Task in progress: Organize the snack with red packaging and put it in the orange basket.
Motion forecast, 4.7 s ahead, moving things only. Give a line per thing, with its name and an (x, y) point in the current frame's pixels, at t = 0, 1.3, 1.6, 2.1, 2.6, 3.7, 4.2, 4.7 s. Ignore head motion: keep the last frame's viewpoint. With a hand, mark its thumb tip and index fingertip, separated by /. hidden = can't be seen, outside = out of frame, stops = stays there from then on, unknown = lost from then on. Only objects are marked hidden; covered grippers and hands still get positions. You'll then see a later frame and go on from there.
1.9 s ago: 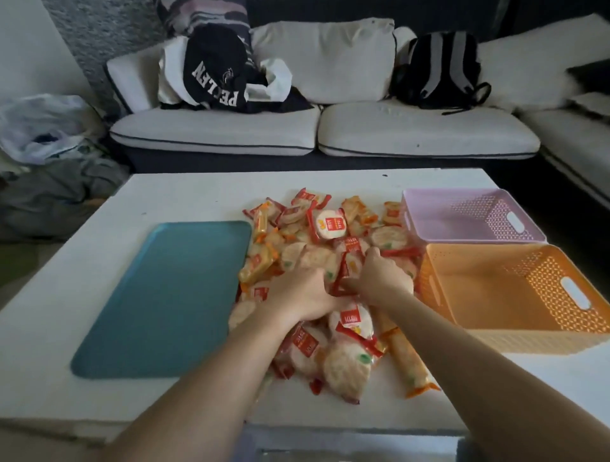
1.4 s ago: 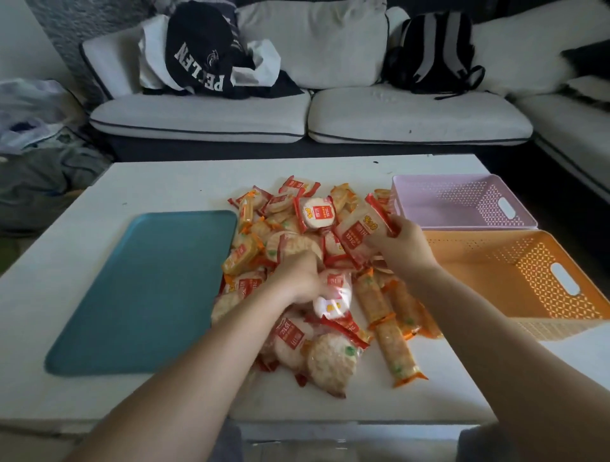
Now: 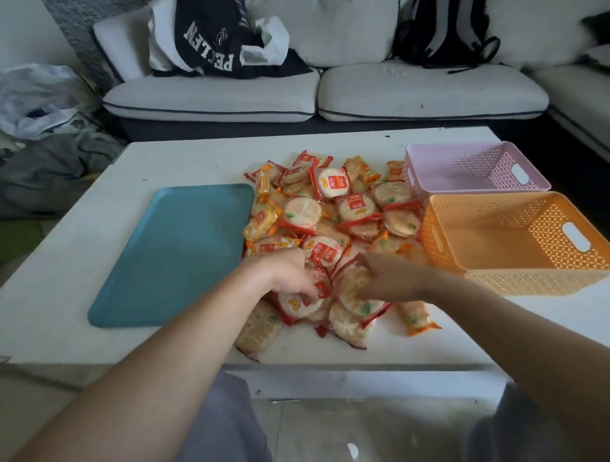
first bunch of red rice cracker packets: (303, 295) (326, 208) (439, 195) (474, 237) (461, 253) (430, 195) (438, 219) (439, 225)
red rice cracker packet: (356, 291) (365, 291) (527, 199) (512, 250) (574, 265) stops
left hand: (321, 298)/(306, 277) (332, 201)/(320, 190) (454, 182)/(412, 174) (445, 249)/(449, 223) (461, 246)/(452, 223) (428, 202)/(417, 179) (437, 229)/(439, 201) (452, 226)/(429, 210)
right hand: (354, 295)/(356, 276) (360, 320)/(361, 266) (500, 204)/(523, 179) (494, 257)/(481, 223) (466, 232)/(458, 228) (476, 217)/(482, 223) (511, 241)/(492, 237) (474, 228)/(451, 223)

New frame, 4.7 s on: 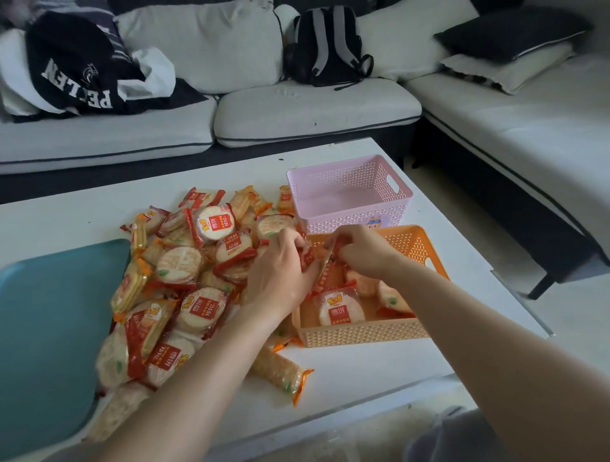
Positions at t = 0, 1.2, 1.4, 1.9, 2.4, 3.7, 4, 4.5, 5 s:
orange plastic basket: (370, 289) (370, 289) (370, 289) (370, 289) (370, 289) (370, 289) (370, 289) (387, 283) (382, 279)
first bunch of red rice cracker packets: (307, 259) (316, 273) (318, 268) (320, 274) (319, 275) (324, 279) (309, 272) stops
red rice cracker packet: (394, 298) (394, 298) (394, 298) (394, 298) (394, 298) (344, 275) (343, 268) stops
left hand: (324, 255)/(300, 243) (329, 270)/(317, 238) (330, 276)/(323, 240) (322, 274)/(329, 257) (330, 277)/(325, 252) (334, 277)/(332, 257) (304, 256)/(292, 235) (294, 260)/(292, 283) (166, 362)/(170, 360)
right hand: (348, 252)/(326, 250) (350, 254)/(326, 253) (338, 260)/(331, 248) (351, 290)/(351, 257) (375, 258)/(348, 259) (347, 250)/(345, 260) (357, 253)/(351, 260) (308, 251)/(296, 248) (200, 321)/(210, 293)

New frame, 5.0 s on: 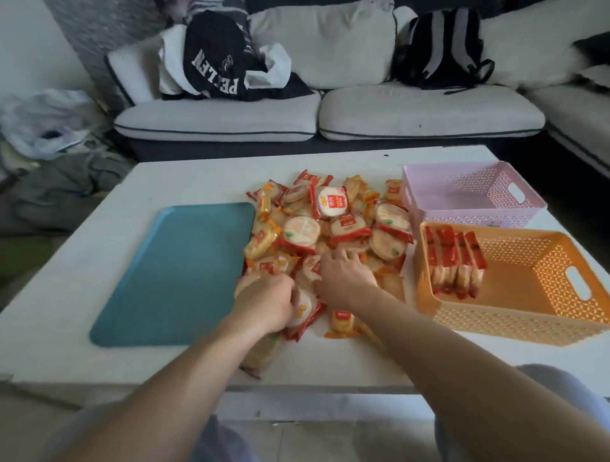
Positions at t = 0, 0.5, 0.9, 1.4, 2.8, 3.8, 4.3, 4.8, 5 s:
second bunch of red rice cracker packets: (300, 307) (305, 286) (312, 262) (257, 240) (262, 216) (286, 200) (445, 184) (542, 288) (527, 287)
red rice cracker packet: hidden (329, 244) (348, 216) hidden hidden hidden hidden hidden hidden
red rice cracker packets, small handful: hidden hidden hidden hidden (306, 287) (334, 229) (484, 220) (539, 249) (537, 275)
left hand: (292, 305)/(294, 305) (304, 322)/(311, 282) (331, 249)/(310, 245) (275, 245)/(265, 239) (274, 228)/(277, 218) (299, 200)/(301, 205) (439, 197)/(433, 192) (535, 257)/(488, 219) (476, 240)/(482, 239)
right hand: (319, 280)/(325, 260) (333, 248)/(332, 228) (357, 222)/(360, 216) (299, 237)/(309, 266) (301, 292)/(323, 264) (324, 231)/(333, 220) (483, 227)/(478, 198) (543, 253)/(544, 221) (543, 252)/(531, 235)

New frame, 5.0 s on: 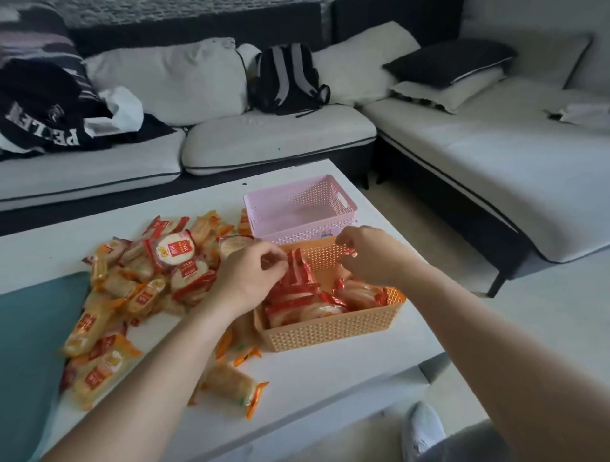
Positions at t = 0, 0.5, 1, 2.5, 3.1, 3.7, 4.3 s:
second bunch of red rice cracker packets: (303, 307) (303, 307) (303, 307) (303, 307) (303, 307) (296, 309) (290, 310)
red rice cracker packets, small handful: (348, 276) (344, 266) (317, 283) hidden hidden hidden hidden
red rice cracker packet: (362, 295) (362, 295) (362, 295) (327, 252) (314, 246) (323, 273) (319, 276)
red rice cracker packet: hidden hidden hidden (349, 293) (329, 293) (341, 273) (334, 274)
left hand: (287, 261)/(290, 259) (296, 264)/(301, 258) (309, 271)/(313, 257) (322, 249)/(314, 240) (303, 234)/(295, 238) (326, 251)/(310, 262) (289, 304)/(285, 300)
right hand: (345, 255)/(338, 241) (346, 248)/(355, 247) (325, 261)/(325, 269) (345, 241)/(341, 237) (321, 300)/(337, 285) (338, 257)/(347, 255) (351, 256)/(338, 248)

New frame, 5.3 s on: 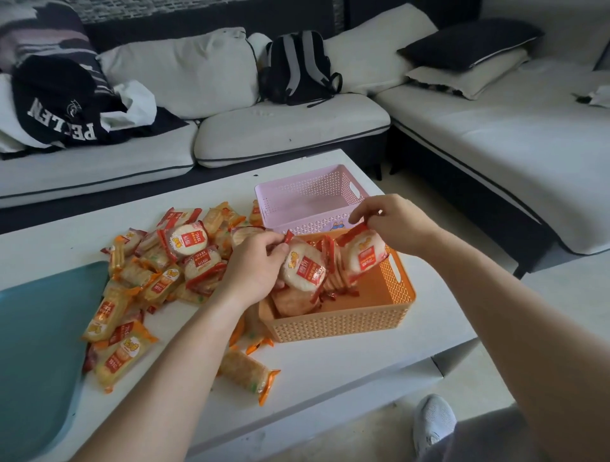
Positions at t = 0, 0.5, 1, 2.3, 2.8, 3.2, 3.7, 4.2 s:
second bunch of red rice cracker packets: (301, 271) (298, 260) (305, 306) hidden hidden hidden hidden hidden
red rice cracker packet: (363, 251) (351, 263) (358, 273) hidden hidden hidden hidden hidden
red rice cracker packet: (294, 302) (294, 302) hidden (363, 242) (383, 240) (373, 252) (377, 265) (380, 251)
left hand: (283, 241)/(287, 236) (280, 232)/(288, 236) (331, 212)/(342, 222) (356, 214)/(361, 208) (371, 269)/(367, 254) (359, 253)/(365, 254) (364, 257)/(370, 254) (207, 264)/(226, 270)
right hand: (377, 219)/(352, 224) (366, 243)/(340, 242) (340, 245)/(341, 198) (360, 228)/(354, 209) (383, 228)/(396, 222) (367, 229)/(384, 238) (383, 239)/(383, 232) (272, 247)/(271, 260)

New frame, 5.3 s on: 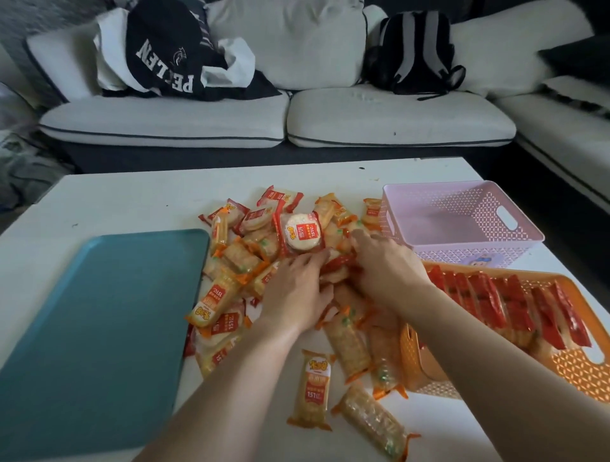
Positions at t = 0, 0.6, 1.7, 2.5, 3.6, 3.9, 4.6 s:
third bunch of red rice cracker packets: (332, 269) (297, 248) (253, 237) (183, 213) (207, 186) (226, 169) (476, 284)
red rice cracker packets, small handful: (351, 257) (354, 217) hidden hidden hidden hidden hidden
red rice cracker packets, small handful: (267, 211) (267, 211) (267, 211) (247, 201) (266, 194) (308, 156) (569, 291)
left hand: (332, 280)/(329, 244) (283, 231)/(285, 231) (255, 217)/(255, 221) (177, 194)/(179, 215) (212, 171)/(202, 180) (220, 149)/(221, 159) (536, 306)/(449, 244)
right hand: (363, 267)/(354, 239) (357, 220)/(352, 212) (285, 214)/(261, 210) (247, 194)/(258, 195) (265, 199)/(274, 173) (300, 159)/(316, 157) (577, 281)/(546, 286)

